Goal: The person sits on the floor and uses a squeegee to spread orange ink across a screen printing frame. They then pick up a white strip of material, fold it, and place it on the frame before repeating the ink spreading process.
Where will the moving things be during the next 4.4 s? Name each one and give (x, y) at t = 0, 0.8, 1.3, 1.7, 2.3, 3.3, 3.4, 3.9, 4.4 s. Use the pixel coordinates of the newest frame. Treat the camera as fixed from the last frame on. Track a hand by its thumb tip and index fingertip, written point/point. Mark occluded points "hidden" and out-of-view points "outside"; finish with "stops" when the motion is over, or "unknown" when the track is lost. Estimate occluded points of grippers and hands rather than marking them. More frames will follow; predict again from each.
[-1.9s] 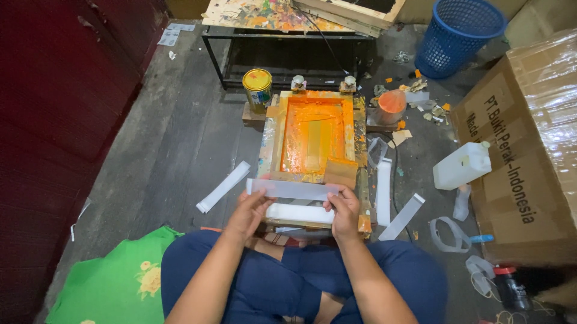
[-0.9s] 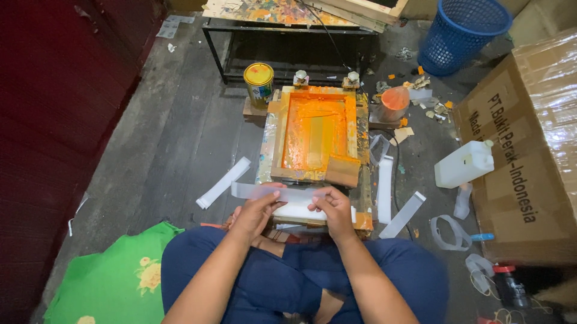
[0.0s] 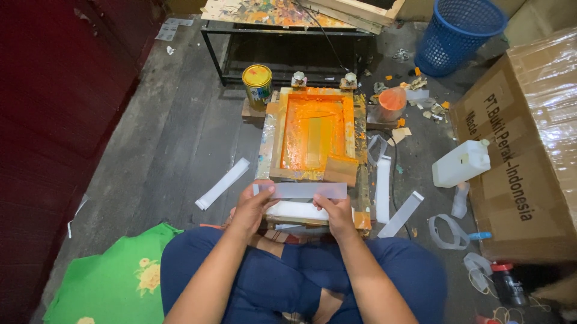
translucent white strip: (299, 190) (316, 191) (309, 189) (302, 189) (297, 183) (288, 188) (290, 191) (294, 192) (291, 197)
wooden screen printing frame with orange ink: (313, 134) (313, 134) (313, 134) (313, 135) (315, 133) (315, 131) (315, 129) (316, 121) (316, 121)
wooden squeegee: (341, 170) (341, 170) (341, 170) (336, 169) (334, 168) (336, 165) (337, 162) (344, 146) (345, 144)
left hand: (274, 188)/(271, 184) (294, 207)/(296, 200) (295, 207)/(295, 200) (291, 200)/(291, 194) (291, 196)/(291, 191) (275, 203)/(283, 184) (275, 204)/(284, 181) (279, 207)/(285, 199) (284, 201)/(290, 197)
right hand: (316, 195)/(319, 196) (332, 184)/(336, 180) (331, 175)/(331, 166) (328, 186)/(328, 159) (332, 184)/(326, 161) (333, 179)/(328, 166) (333, 178)/(329, 165) (333, 165)/(339, 152) (331, 164)/(341, 150)

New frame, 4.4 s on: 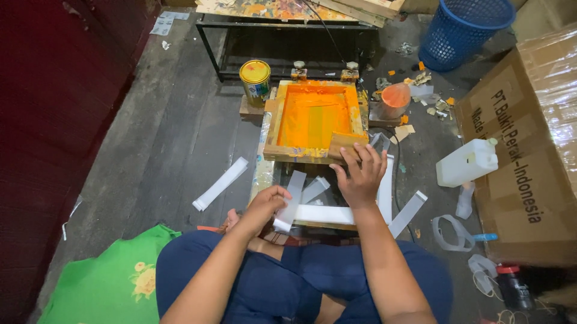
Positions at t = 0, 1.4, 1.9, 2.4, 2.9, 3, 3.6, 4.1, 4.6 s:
translucent white strip: (290, 200) (305, 176) stops
left hand: (282, 204)/(289, 199) (309, 205)/(309, 191) (312, 207)/(310, 192) (312, 211)/(308, 192) (311, 208)/(309, 193) (311, 208)/(309, 191) (313, 208)/(309, 190) (312, 205)/(311, 191) (310, 200)/(310, 190)

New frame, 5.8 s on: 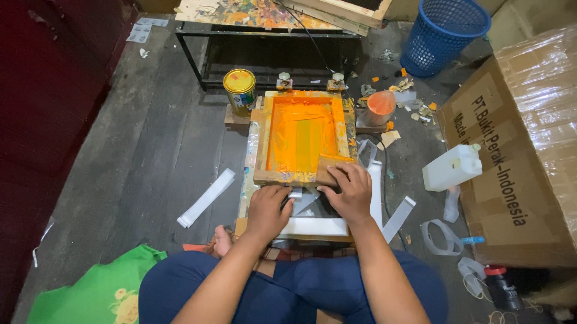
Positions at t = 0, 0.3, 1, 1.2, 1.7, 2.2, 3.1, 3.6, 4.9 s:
wooden squeegee: (332, 168) (332, 169) (328, 177) (328, 179) (327, 180) (327, 180) (325, 181) (325, 182) (306, 147)
left hand: (292, 200)/(290, 190) (292, 201)/(290, 191) (292, 203)/(290, 194) (293, 203)/(290, 195) (291, 202)/(290, 194) (293, 204)/(290, 189) (297, 213)/(290, 189) (291, 218)/(283, 194) (281, 183)/(265, 163)
right hand: (323, 187)/(329, 169) (322, 188)/(328, 169) (322, 192)/(324, 172) (318, 192)/(323, 173) (318, 193)/(323, 172) (320, 197)/(321, 165) (313, 199)/(319, 162) (313, 199)/(318, 164) (307, 155)/(298, 146)

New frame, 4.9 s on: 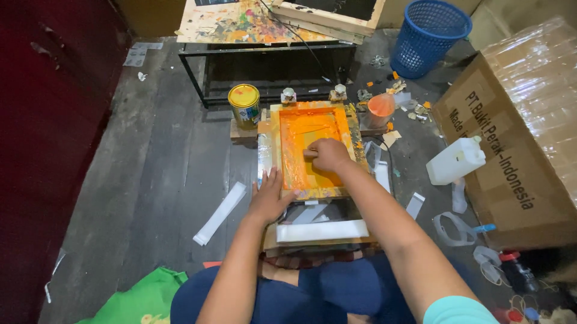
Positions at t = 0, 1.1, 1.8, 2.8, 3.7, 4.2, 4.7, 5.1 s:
wooden squeegee: (316, 154) (319, 165) (316, 172) (312, 157) (317, 186) (317, 186) (315, 159) (316, 171)
left hand: (300, 190)/(280, 172) (303, 207)/(284, 185) (301, 212)/(283, 187) (302, 201)/(283, 179) (301, 219)/(284, 193) (298, 212)/(283, 185) (299, 203)/(282, 177) (298, 216)/(283, 185)
right hand: (319, 161)/(308, 153) (317, 170)/(317, 165) (317, 185)/(312, 167) (314, 165)/(309, 151) (324, 200)/(314, 181) (320, 199)/(314, 181) (314, 171)/(310, 154) (319, 184)/(314, 166)

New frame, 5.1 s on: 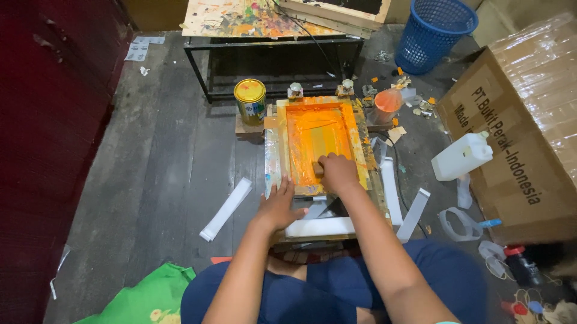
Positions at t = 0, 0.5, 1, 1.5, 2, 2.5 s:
wooden squeegee: (324, 167) (326, 167) (324, 152) (331, 182) (324, 157) (324, 161)
left hand: (308, 212)/(290, 181) (310, 210)/(289, 180) (309, 199)/(288, 174) (309, 216)/(290, 188) (307, 211)/(288, 184) (306, 209)/(288, 179)
right hand: (326, 180)/(321, 162) (328, 175)/(326, 169) (326, 156)/(325, 152) (337, 191)/(332, 181) (327, 164)/(325, 159) (324, 177)/(321, 154)

